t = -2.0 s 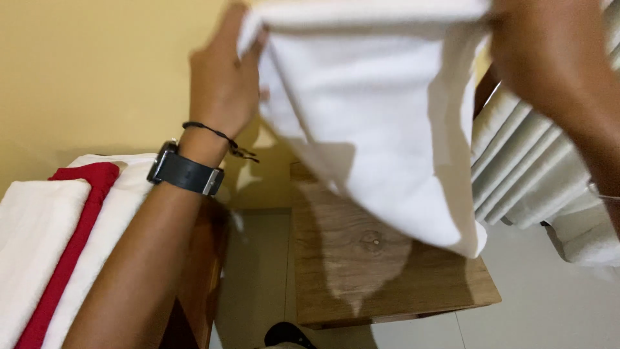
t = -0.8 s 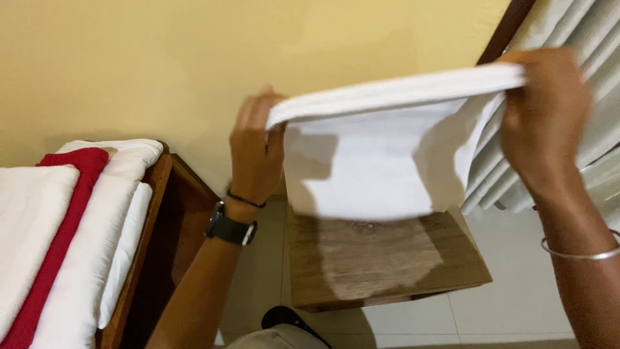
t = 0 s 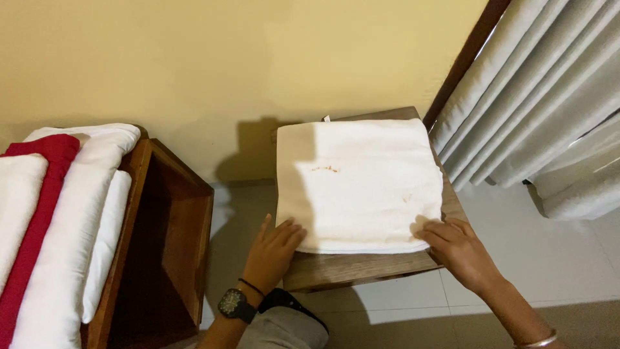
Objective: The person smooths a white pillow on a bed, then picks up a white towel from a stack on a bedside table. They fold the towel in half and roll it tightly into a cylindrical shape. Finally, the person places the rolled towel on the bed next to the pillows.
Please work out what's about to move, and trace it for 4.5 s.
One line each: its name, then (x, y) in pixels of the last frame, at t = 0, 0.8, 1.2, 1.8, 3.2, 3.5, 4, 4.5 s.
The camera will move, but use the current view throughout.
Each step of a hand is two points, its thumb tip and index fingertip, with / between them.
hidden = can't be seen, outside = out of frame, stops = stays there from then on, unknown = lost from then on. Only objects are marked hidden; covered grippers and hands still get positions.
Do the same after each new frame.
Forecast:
left hand: (297, 245)/(306, 232) (339, 252)/(346, 243) (333, 247)/(332, 240) (330, 233)/(311, 232) (351, 243)/(348, 214) (319, 249)/(342, 211) (328, 245)/(337, 230) (328, 246)/(332, 232)
right hand: (426, 252)/(417, 230) (411, 254)/(403, 244) (413, 252)/(410, 243) (412, 236)/(412, 236) (383, 245)/(376, 220) (381, 239)/(375, 215) (399, 246)/(391, 235) (396, 247)/(390, 230)

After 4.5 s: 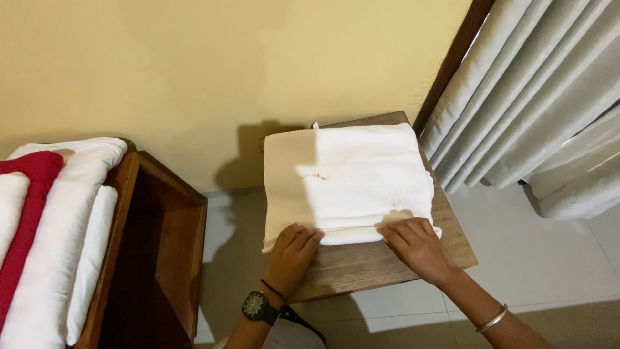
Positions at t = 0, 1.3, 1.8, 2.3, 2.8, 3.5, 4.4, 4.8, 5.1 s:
white towel: (348, 187) (347, 208) (344, 205) stops
left hand: (318, 245)/(321, 232) (315, 253)/(309, 252) (313, 259)/(316, 251) (311, 258)/(328, 243) (309, 256)/(318, 238) (311, 237)/(315, 233) (336, 238)/(333, 229) (327, 236)/(320, 230) (328, 228)/(313, 221)
right hand: (386, 244)/(380, 228) (388, 252)/(389, 249) (385, 252)/(382, 241) (381, 262)/(376, 239) (380, 255)/(378, 235) (375, 243)/(379, 236) (367, 248)/(364, 227) (365, 246)/(370, 237) (363, 244)/(377, 240)

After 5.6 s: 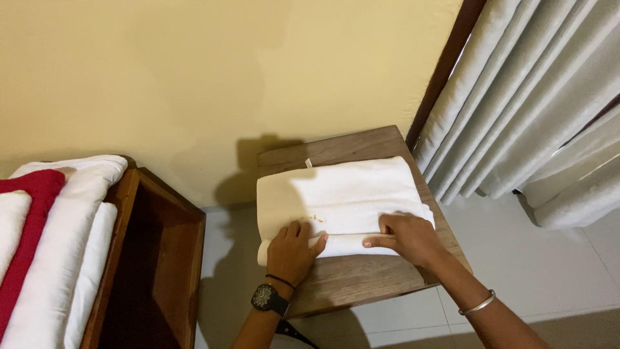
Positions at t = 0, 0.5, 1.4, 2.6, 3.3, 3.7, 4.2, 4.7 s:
white towel: (343, 211) (339, 206) (341, 205) (342, 197) (341, 195) (340, 191) (341, 191) (342, 203)
left hand: (321, 238)/(312, 231) (326, 237)/(326, 231) (329, 242)/(326, 228) (341, 229)/(343, 214) (325, 220)/(325, 208) (322, 214)/(324, 194) (325, 214)/(325, 197) (294, 181)/(306, 171)
right hand: (366, 243)/(388, 236) (365, 239)/(366, 225) (373, 239)/(367, 222) (368, 233)/(361, 214) (358, 221)/(359, 200) (355, 209)/(362, 192) (351, 214)/(350, 179) (363, 184)/(356, 167)

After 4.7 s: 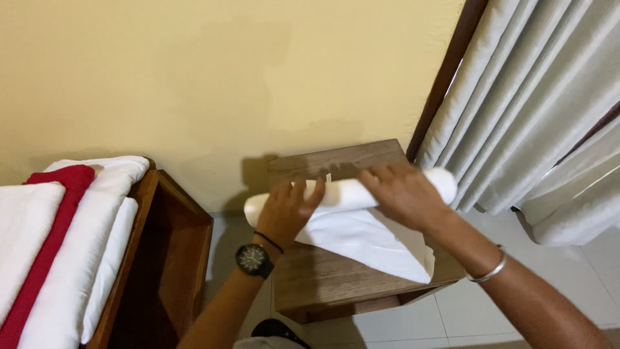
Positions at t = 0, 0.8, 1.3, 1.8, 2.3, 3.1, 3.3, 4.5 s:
white towel: (353, 210) (344, 66) (352, 205) (354, 212) stops
left hand: (306, 188)/(317, 178) (274, 21)/outside (329, 249)/(338, 240) (335, 266)/(341, 256) (353, 285)/(339, 258) (379, 285)/(362, 259) (378, 282)/(358, 260) (366, 252)/(351, 245)

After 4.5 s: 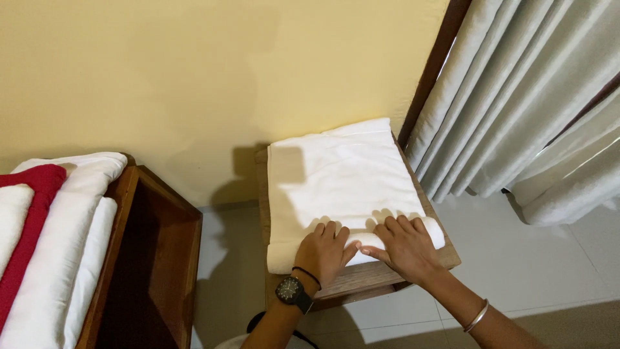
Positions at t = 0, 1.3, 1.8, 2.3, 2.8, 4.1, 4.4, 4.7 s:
left hand: (356, 243)/(341, 235) (365, 254)/(347, 226) (364, 243)/(347, 223) (350, 249)/(342, 220) (333, 250)/(317, 221) (347, 263)/(340, 229) stops
right hand: (364, 251)/(379, 231) (363, 232)/(381, 229) (367, 238)/(373, 215) (362, 234)/(373, 215) (385, 238)/(402, 215) (367, 265)/(376, 226) (348, 266)/(361, 229) (348, 259)/(360, 230)

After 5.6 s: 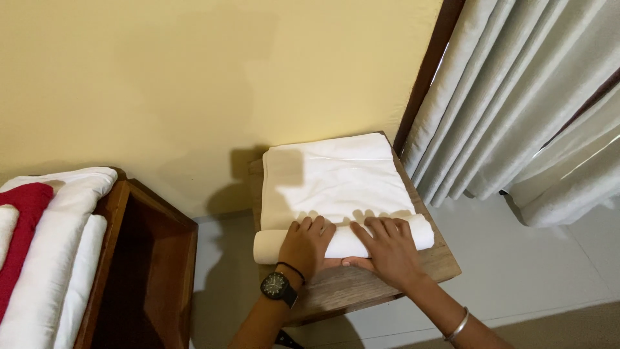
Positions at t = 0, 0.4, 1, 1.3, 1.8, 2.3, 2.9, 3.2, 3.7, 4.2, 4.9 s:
white towel: (337, 204) (337, 201) (339, 202) (342, 201) (344, 202) (348, 199) (355, 206) (357, 222) stops
left hand: (342, 257)/(330, 224) (341, 256)/(327, 224) (341, 255)/(333, 220) (347, 249)/(335, 220) (348, 246)/(337, 218) (341, 243)/(335, 211) (350, 254)/(339, 225) (355, 272)/(338, 237) (359, 267)/(354, 234) (365, 267)/(349, 230) (361, 268)/(344, 232)
right hand: (344, 260)/(352, 222) (345, 252)/(355, 224) (345, 245)/(357, 224) (350, 242)/(360, 220) (342, 240)/(358, 213) (343, 221)/(363, 211) (363, 255)/(361, 218) (362, 277)/(364, 233) (364, 277)/(367, 237) (364, 268)/(368, 228) (361, 262)/(373, 228)

